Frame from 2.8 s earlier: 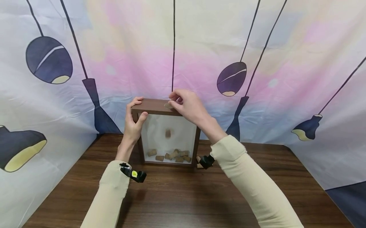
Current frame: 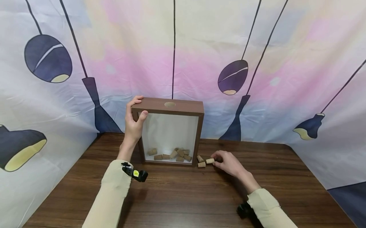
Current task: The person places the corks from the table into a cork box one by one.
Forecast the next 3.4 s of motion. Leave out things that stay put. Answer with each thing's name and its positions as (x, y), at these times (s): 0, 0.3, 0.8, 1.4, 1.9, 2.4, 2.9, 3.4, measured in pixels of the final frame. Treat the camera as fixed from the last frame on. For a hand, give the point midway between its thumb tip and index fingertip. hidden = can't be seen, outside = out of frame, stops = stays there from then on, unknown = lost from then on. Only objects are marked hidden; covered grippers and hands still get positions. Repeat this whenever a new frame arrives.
pale cork: (210, 161) (212, 158) (214, 146) (218, 124) (213, 108) (190, 102) (173, 103) (170, 121)
right hand: (208, 161) (209, 158) (212, 146) (217, 125) (212, 109) (190, 103) (172, 103) (167, 101)

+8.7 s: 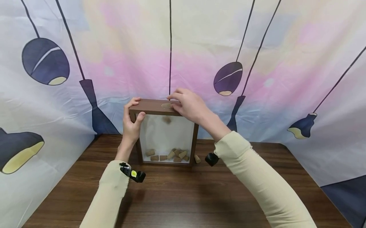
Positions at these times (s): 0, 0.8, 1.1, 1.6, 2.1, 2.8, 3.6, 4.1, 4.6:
tan cork: (197, 159) (197, 159) (197, 159) (197, 159) (197, 159) (197, 159) (201, 150) (208, 128) (207, 104)
right hand: (165, 102) (199, 107) (202, 118) (201, 136) (197, 149) (192, 159) (196, 150) (204, 129) (203, 105)

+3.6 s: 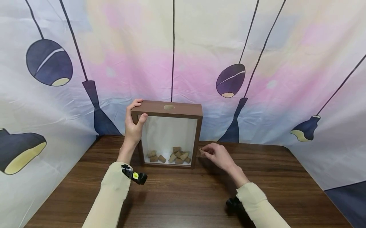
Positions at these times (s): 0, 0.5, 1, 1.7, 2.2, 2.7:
tan cork: (202, 152) (210, 130) (210, 106) (181, 104) (170, 107) (162, 153)
right hand: (198, 152) (206, 131) (206, 107) (176, 103) (165, 105) (181, 106)

